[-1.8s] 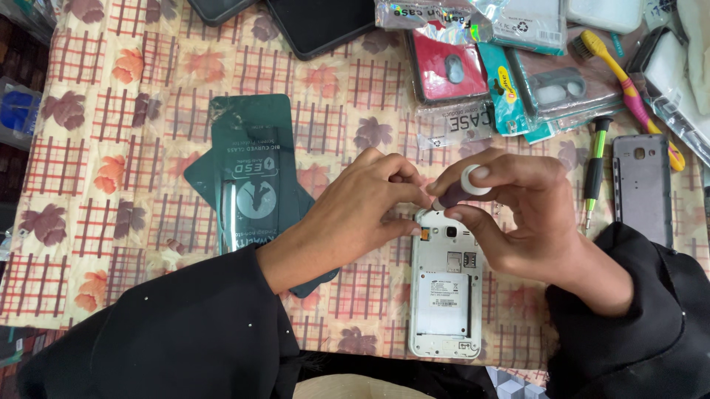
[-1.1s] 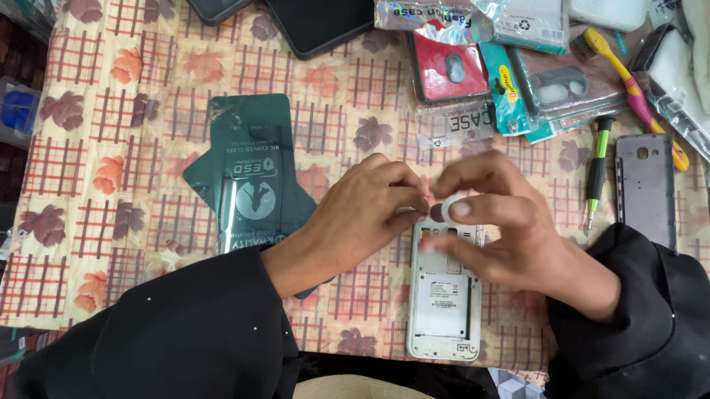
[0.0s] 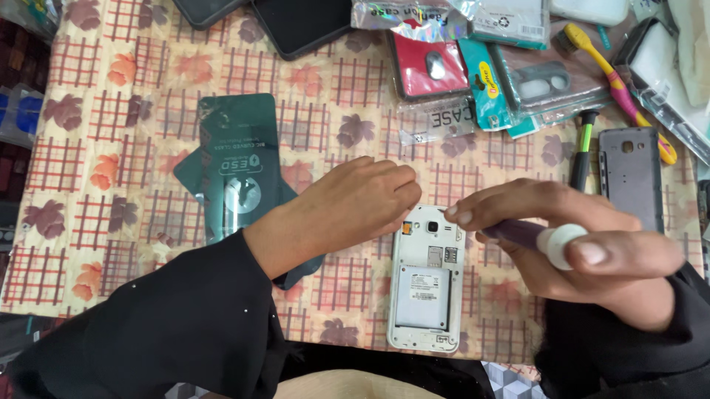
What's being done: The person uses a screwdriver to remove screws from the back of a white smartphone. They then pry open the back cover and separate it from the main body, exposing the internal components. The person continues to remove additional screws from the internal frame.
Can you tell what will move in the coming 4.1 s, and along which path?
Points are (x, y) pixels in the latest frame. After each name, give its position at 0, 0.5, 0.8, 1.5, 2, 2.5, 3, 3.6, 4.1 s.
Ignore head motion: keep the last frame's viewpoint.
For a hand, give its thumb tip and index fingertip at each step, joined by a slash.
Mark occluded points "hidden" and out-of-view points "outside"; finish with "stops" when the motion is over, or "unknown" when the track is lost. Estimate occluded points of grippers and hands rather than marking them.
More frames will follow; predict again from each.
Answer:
purple screwdriver with white cap: (513, 232) (521, 250) (502, 247) (432, 259) (427, 265) (423, 268) (417, 269) (419, 252) (408, 265)
left hand: (399, 214)/(399, 200) (394, 216)/(389, 194) (395, 206)/(392, 197) (408, 245)/(400, 198) stops
right hand: (491, 233)/(540, 225) (487, 273)/(527, 263) (475, 260)/(519, 249) (430, 265)/(436, 253) (433, 286)/(446, 269) (430, 290)/(433, 276) (409, 282)/(414, 279) (399, 276)/(427, 245) (410, 272)/(420, 263)

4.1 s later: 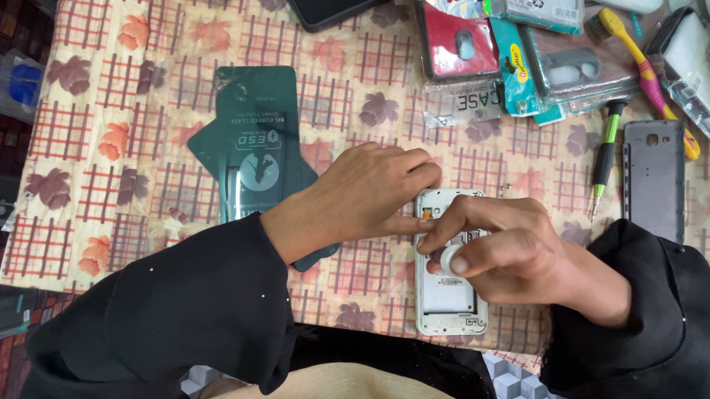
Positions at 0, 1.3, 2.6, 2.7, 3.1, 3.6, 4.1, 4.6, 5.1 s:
right hand: (438, 263)/(458, 254) (436, 294)/(456, 268) (465, 259)/(469, 257) (461, 265)/(465, 256) (444, 275)/(459, 262) (440, 249)/(467, 230) (460, 266)/(452, 274) (433, 259)/(463, 248) (459, 266)/(456, 268)

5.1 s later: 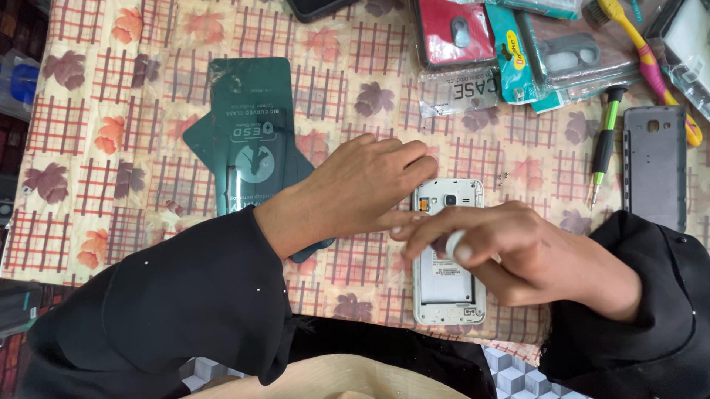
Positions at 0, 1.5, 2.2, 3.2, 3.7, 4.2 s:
purple screwdriver with white cap: (442, 243) (446, 243) (455, 242) (462, 253) (468, 252) (522, 250)
left hand: (423, 232)/(423, 175) (427, 224)/(425, 177) (421, 228)/(423, 178) (419, 245)/(425, 226) (430, 249)/(433, 242) (424, 226)/(424, 217)
right hand: (456, 258)/(448, 259) (451, 267)/(480, 246) (471, 260)/(489, 241) (466, 267)/(482, 254) (470, 279)/(495, 262) (529, 278)/(567, 245)

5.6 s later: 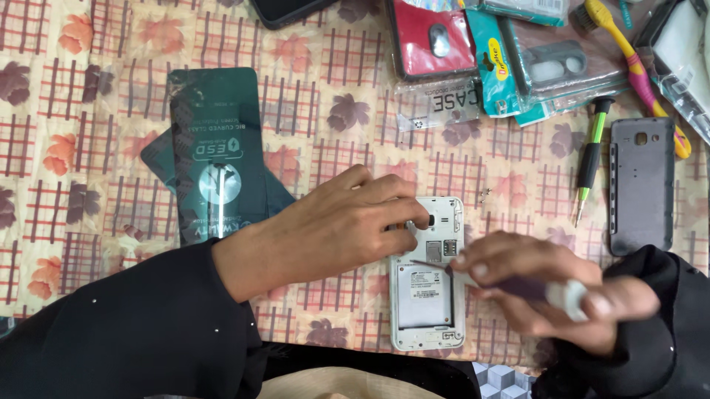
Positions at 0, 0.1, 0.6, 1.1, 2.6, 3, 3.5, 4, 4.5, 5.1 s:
purple screwdriver with white cap: (515, 286) (512, 296) (490, 285) (489, 292) (419, 279) (421, 286) (423, 282) (578, 242) (561, 233) (564, 236)
left hand: (396, 246)/(401, 246) (393, 246)/(399, 247) (394, 242)/(395, 241) (398, 244)/(402, 243) (399, 268)/(396, 259) (399, 269)/(393, 259) (398, 270)/(400, 257) (395, 244)/(380, 245) (392, 249)/(381, 232) (391, 242)/(408, 219)
right hand: (551, 288)/(484, 265) (562, 304)/(484, 285) (484, 306)/(470, 277) (545, 308)/(468, 283) (442, 289)/(428, 300) (435, 302)/(427, 314) (437, 296)/(433, 308) (544, 253)/(645, 227) (538, 234)/(638, 206) (539, 237)/(628, 212)

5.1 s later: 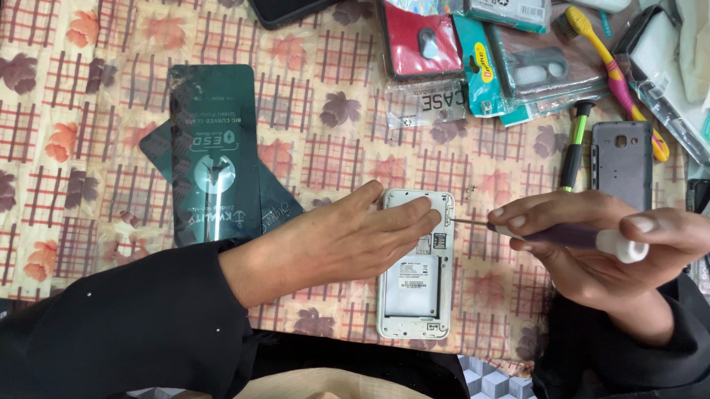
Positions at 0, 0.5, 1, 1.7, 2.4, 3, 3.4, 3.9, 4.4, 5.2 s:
purple screwdriver with white cap: (555, 234) (483, 265) (488, 243) (452, 256) (386, 243) (400, 267) (419, 242) (461, 176) (496, 163) (456, 187)
left hand: (386, 241)/(404, 218) (380, 252)/(393, 224) (388, 262)/(394, 230) (383, 256)/(401, 233) (390, 259)/(396, 238) (384, 265)/(392, 245) (390, 284)/(408, 217) (397, 276)/(396, 165) (403, 279)/(401, 172) (404, 268)/(400, 188)
right hand: (531, 237)/(615, 209) (467, 274)/(519, 252) (481, 252)/(503, 225) (438, 260)/(458, 243) (403, 278)/(385, 259) (414, 274)/(403, 277) (420, 261)/(445, 231) (441, 186)/(492, 157) (451, 166)/(498, 115) (441, 271)/(445, 159)

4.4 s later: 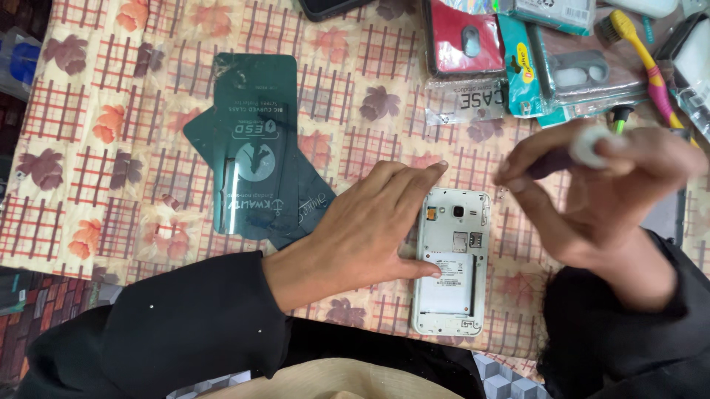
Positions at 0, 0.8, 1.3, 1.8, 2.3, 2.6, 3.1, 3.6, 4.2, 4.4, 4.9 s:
purple screwdriver with white cap: (548, 164) (486, 187) (500, 207) (509, 221) (511, 212) (516, 216) (510, 211) (504, 214) (511, 216) (512, 219) (537, 211)
white smartphone body: (451, 262) (451, 264) (452, 253) (460, 247) (461, 237) (465, 240) (459, 244) (453, 247) (459, 249) (459, 250) (487, 227)
left hand: (430, 276)/(436, 169) (432, 266)/(433, 185) (437, 256)/(439, 176) (443, 251)/(449, 169) (435, 241)/(438, 151) (412, 254)/(447, 155) (420, 222)/(438, 182) (413, 208)/(419, 197) (416, 211)/(416, 197) (417, 212)/(415, 193) (423, 205)/(413, 201)
right hand: (495, 165)/(561, 115) (467, 271)/(476, 158) (461, 255)/(488, 169) (469, 253)/(493, 171) (470, 242)/(495, 160) (473, 244)/(501, 164) (471, 244)/(486, 166) (465, 247)/(475, 166) (470, 246)/(484, 165) (474, 245)/(483, 167) (495, 230)/(523, 142)

